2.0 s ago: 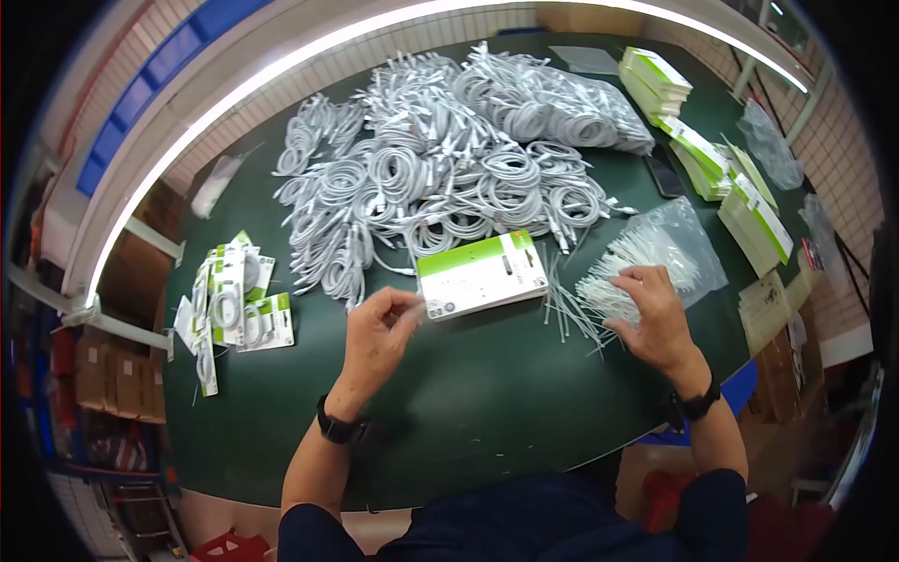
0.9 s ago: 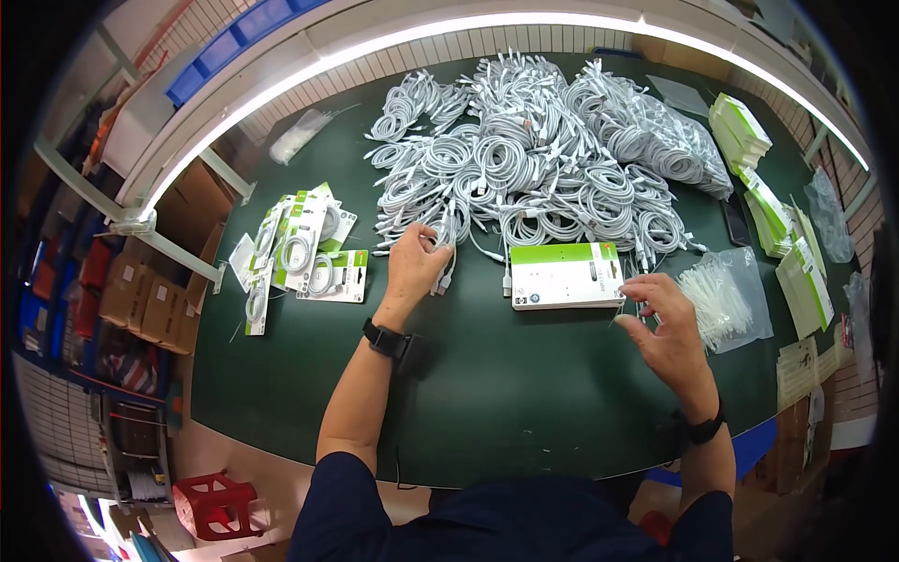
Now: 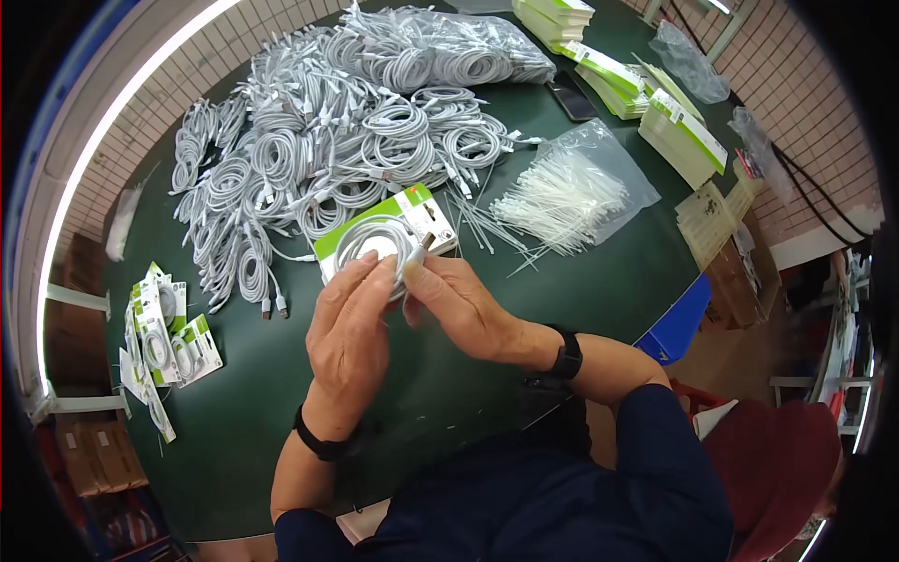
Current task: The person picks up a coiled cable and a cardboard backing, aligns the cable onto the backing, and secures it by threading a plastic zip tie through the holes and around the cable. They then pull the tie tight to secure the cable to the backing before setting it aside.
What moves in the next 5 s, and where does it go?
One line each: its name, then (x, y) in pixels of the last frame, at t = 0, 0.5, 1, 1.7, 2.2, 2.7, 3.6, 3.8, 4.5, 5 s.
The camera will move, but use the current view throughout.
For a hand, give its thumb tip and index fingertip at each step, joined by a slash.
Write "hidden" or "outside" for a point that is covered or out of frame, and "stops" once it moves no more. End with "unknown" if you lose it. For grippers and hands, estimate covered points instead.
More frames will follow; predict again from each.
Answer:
coiled white USB cable: (377, 253) (381, 251) (404, 223) (375, 275) (378, 280) (391, 299) (358, 289) (368, 265) (356, 247) (378, 262)
left hand: (387, 298)/(388, 265) (399, 301)/(406, 279) (394, 293)/(420, 276) (304, 271)/(333, 267) (316, 256)/(344, 249) (365, 277)/(383, 266) (350, 298)/(314, 241) (336, 299)/(303, 251) (370, 281)/(371, 248) (397, 297)/(393, 283)
right hand: (408, 271)/(380, 285) (406, 263)/(385, 249) (451, 209)/(423, 187) (420, 247)/(389, 230) (435, 226)/(397, 218) (404, 261)/(388, 283) (378, 300)/(390, 313) (375, 261)/(388, 294) (375, 243)/(366, 218) (414, 263)/(397, 225)

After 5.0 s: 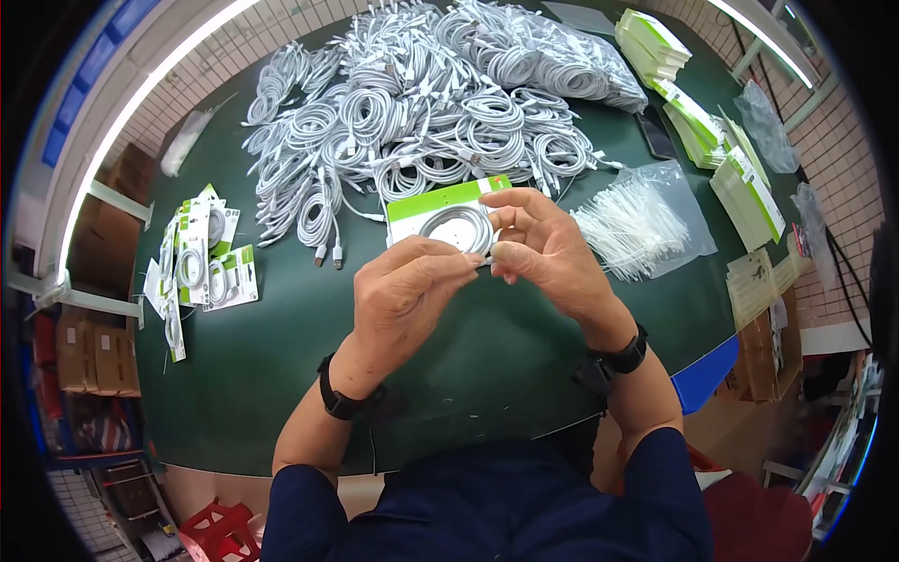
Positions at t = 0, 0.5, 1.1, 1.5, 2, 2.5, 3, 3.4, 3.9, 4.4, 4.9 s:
coiled white USB cable: (457, 236) (467, 253) (479, 266) (477, 266) (472, 228) (484, 208) (494, 199) (532, 179) (477, 245) (477, 248) (473, 267)
green and white cardboard backing: (449, 215) (449, 215) (449, 215) (449, 215) (449, 215) (449, 215) (443, 216) (436, 181) (456, 299) (448, 310) (450, 300)
left hand: (466, 275)/(468, 258) (470, 294)/(480, 278) (476, 306)/(491, 297) (459, 310)/(475, 304) (449, 275)/(458, 263) (400, 247)/(415, 186) (404, 232)/(412, 187) (365, 198)/(382, 174) (430, 308)/(446, 292) (441, 329)/(452, 326) (445, 325)/(462, 308)
right hand: (492, 245)/(480, 207) (483, 294)/(471, 255) (499, 302)/(493, 270) (502, 310)/(499, 286) (478, 268)/(477, 249) (467, 248)/(473, 236) (475, 239)/(482, 220) (509, 225)/(525, 205) (478, 281)/(479, 263) (481, 280)/(481, 260) (488, 318)/(482, 294)

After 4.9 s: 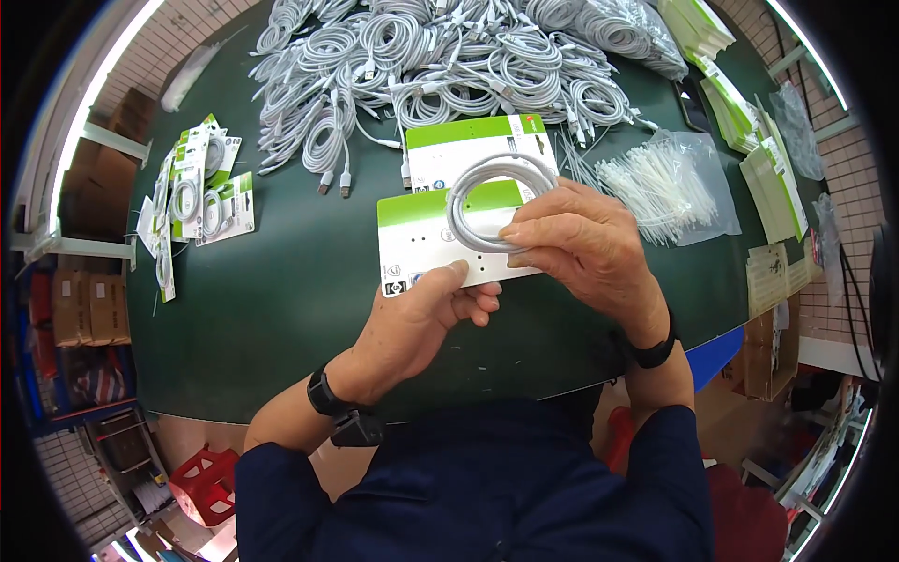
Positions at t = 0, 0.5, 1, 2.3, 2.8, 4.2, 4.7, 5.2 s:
coiled white USB cable: (501, 202) (496, 194) (485, 201) (481, 207) (482, 209) (407, 196) (381, 160) (410, 134)
green and white cardboard backing: (471, 237) (480, 206) (472, 204) (467, 212) (466, 214) (444, 199) (438, 180) (465, 156)
left hand: (462, 266)/(480, 249) (476, 242)/(504, 230) (480, 218)/(493, 228) (470, 208)/(475, 226) (471, 211)/(471, 217) (406, 195)/(399, 180) (401, 191)/(395, 176) (405, 172)/(395, 136)
right hand: (512, 262)/(510, 232) (511, 245)/(503, 221) (497, 254)/(491, 229) (490, 254)/(488, 235) (485, 255)/(480, 234) (557, 189)/(567, 173) (535, 165)/(535, 160) (562, 117)/(562, 117)

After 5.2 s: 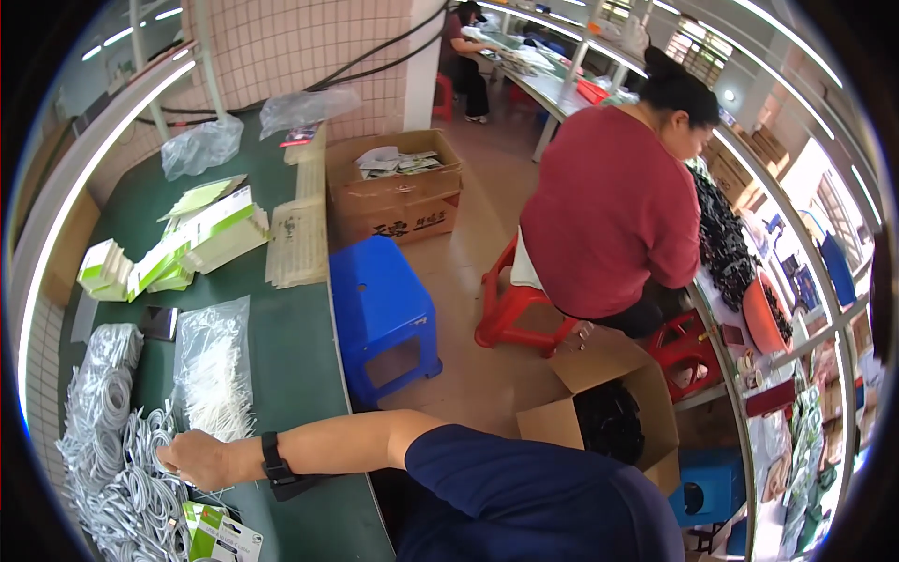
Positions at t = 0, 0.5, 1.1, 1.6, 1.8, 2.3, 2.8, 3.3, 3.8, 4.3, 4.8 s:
coiled white USB cable: outside (198, 548) (194, 556) outside outside (316, 561) (327, 552) hidden hidden hidden hidden
green and white cardboard backing: (228, 544) (214, 529) (206, 539) outside outside outside (307, 561) outside stops
white plastic zip tie: hidden hidden (179, 447) (166, 475) (173, 478) (189, 489) (211, 515) (229, 547) (245, 555) (262, 561) (271, 552)
left hand: outside (238, 561)/(208, 553) outside/(199, 558) outside outside outside/(277, 560) outside/(292, 561) outside/(294, 560) stops
right hand: (183, 467)/(184, 466) (184, 470)/(181, 467) (185, 466)/(191, 465) (158, 469)/(159, 471) (173, 482)/(169, 487) (191, 495)/(194, 500) (208, 513)/(212, 516) (248, 556)/(228, 555) (260, 556)/(237, 560) outside (284, 561)/(274, 560)

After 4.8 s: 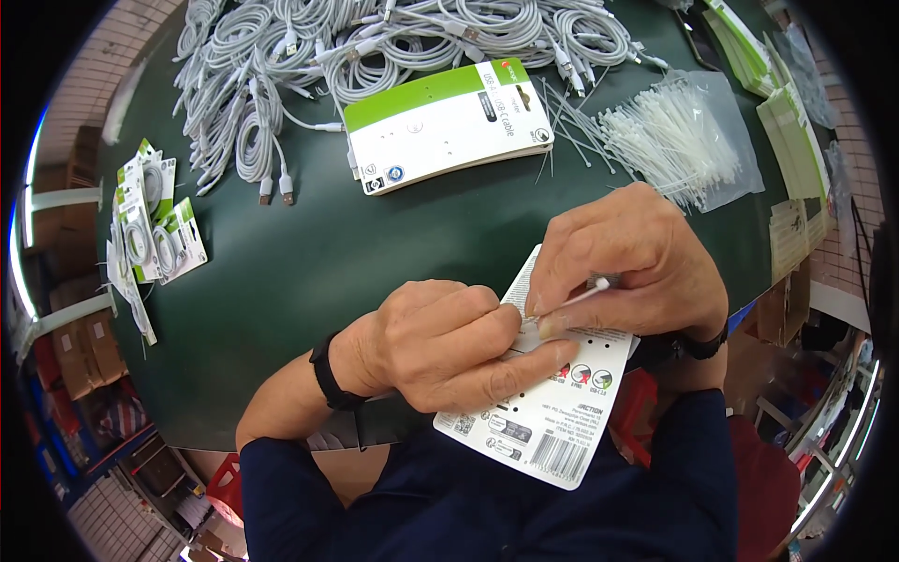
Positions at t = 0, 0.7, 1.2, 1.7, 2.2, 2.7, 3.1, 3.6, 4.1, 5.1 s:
coiled white USB cable: hidden (483, 114) (496, 118) (483, 114) (487, 122) (501, 126) (509, 122) (502, 122) (489, 121) (504, 132)
green and white cardboard backing: (544, 370) (483, 108) (487, 111) (482, 119) (485, 120) (485, 123) (490, 122) (476, 115) (472, 113) (490, 126)
white plastic zip tie: (569, 301) (506, 210) (488, 194) (482, 223) (499, 219) (501, 194) (503, 193) (493, 218) (495, 226) (520, 224)
left hand: (521, 356)/(565, 340) (462, 122)/(455, 104) (474, 125)/(459, 97) (465, 126)/(448, 108) (468, 123)/(448, 101) (480, 140)/(471, 120) (477, 143)/(473, 120) (477, 145)/(467, 115) (464, 130)/(444, 102) (475, 147)/(461, 122)
right hand: (555, 325)/(552, 306) (532, 218)/(528, 213) (510, 201)/(515, 186) (479, 248)/(493, 245) (506, 211)/(500, 208) (507, 190)/(500, 184) (510, 187)/(507, 183) (494, 208)/(496, 203) (483, 230)/(497, 227) (491, 220)/(527, 212)

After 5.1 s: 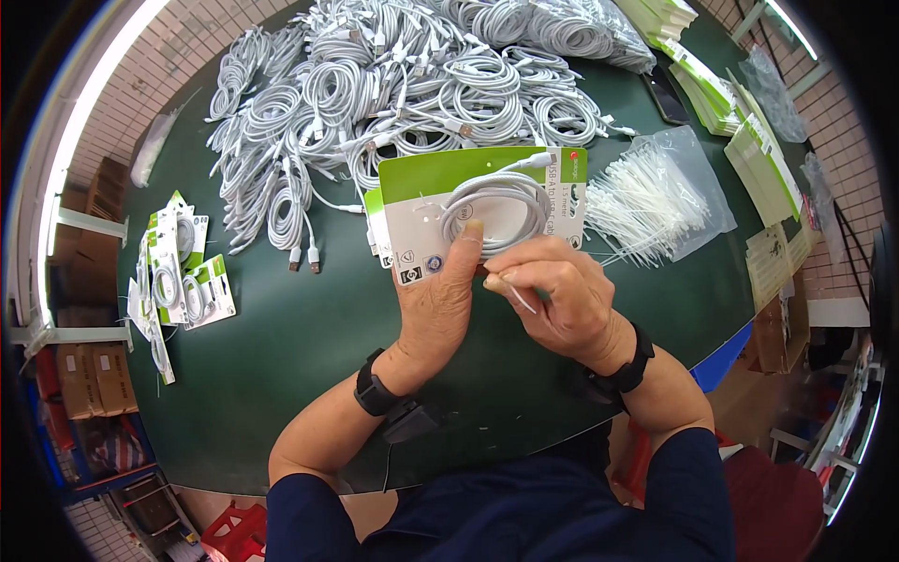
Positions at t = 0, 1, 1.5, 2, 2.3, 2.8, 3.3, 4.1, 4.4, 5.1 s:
coiled white USB cable: (494, 214) (508, 217) (509, 218) (507, 216) (506, 217) (506, 213) (509, 215) (505, 228) (510, 221) (537, 268)
green and white cardboard backing: (483, 209) (498, 212) (494, 207) (493, 205) (492, 206) (491, 203) (495, 206) (500, 221) (505, 222) (535, 252)
white plastic zip tie: (508, 287) (498, 263) (508, 275) (506, 277) (504, 279) (503, 277) (504, 280) (501, 278) (507, 272) (513, 293)
left hand: (472, 227)/(461, 206) (492, 234)/(491, 218) (493, 233)/(496, 219) (493, 232)/(494, 219) (492, 236)/(498, 216) (492, 236)/(498, 214) (496, 245)/(502, 222) (489, 259)/(496, 226) (496, 261)/(500, 223) (521, 266)/(519, 239)
right hand: (486, 286)/(512, 277) (527, 257)/(504, 250) (528, 262)/(516, 263) (526, 260)/(512, 262) (523, 263)/(510, 265) (521, 263)/(506, 266) (523, 264)/(509, 267) (515, 270)/(508, 264) (522, 261)/(513, 255) (584, 236)/(549, 219)

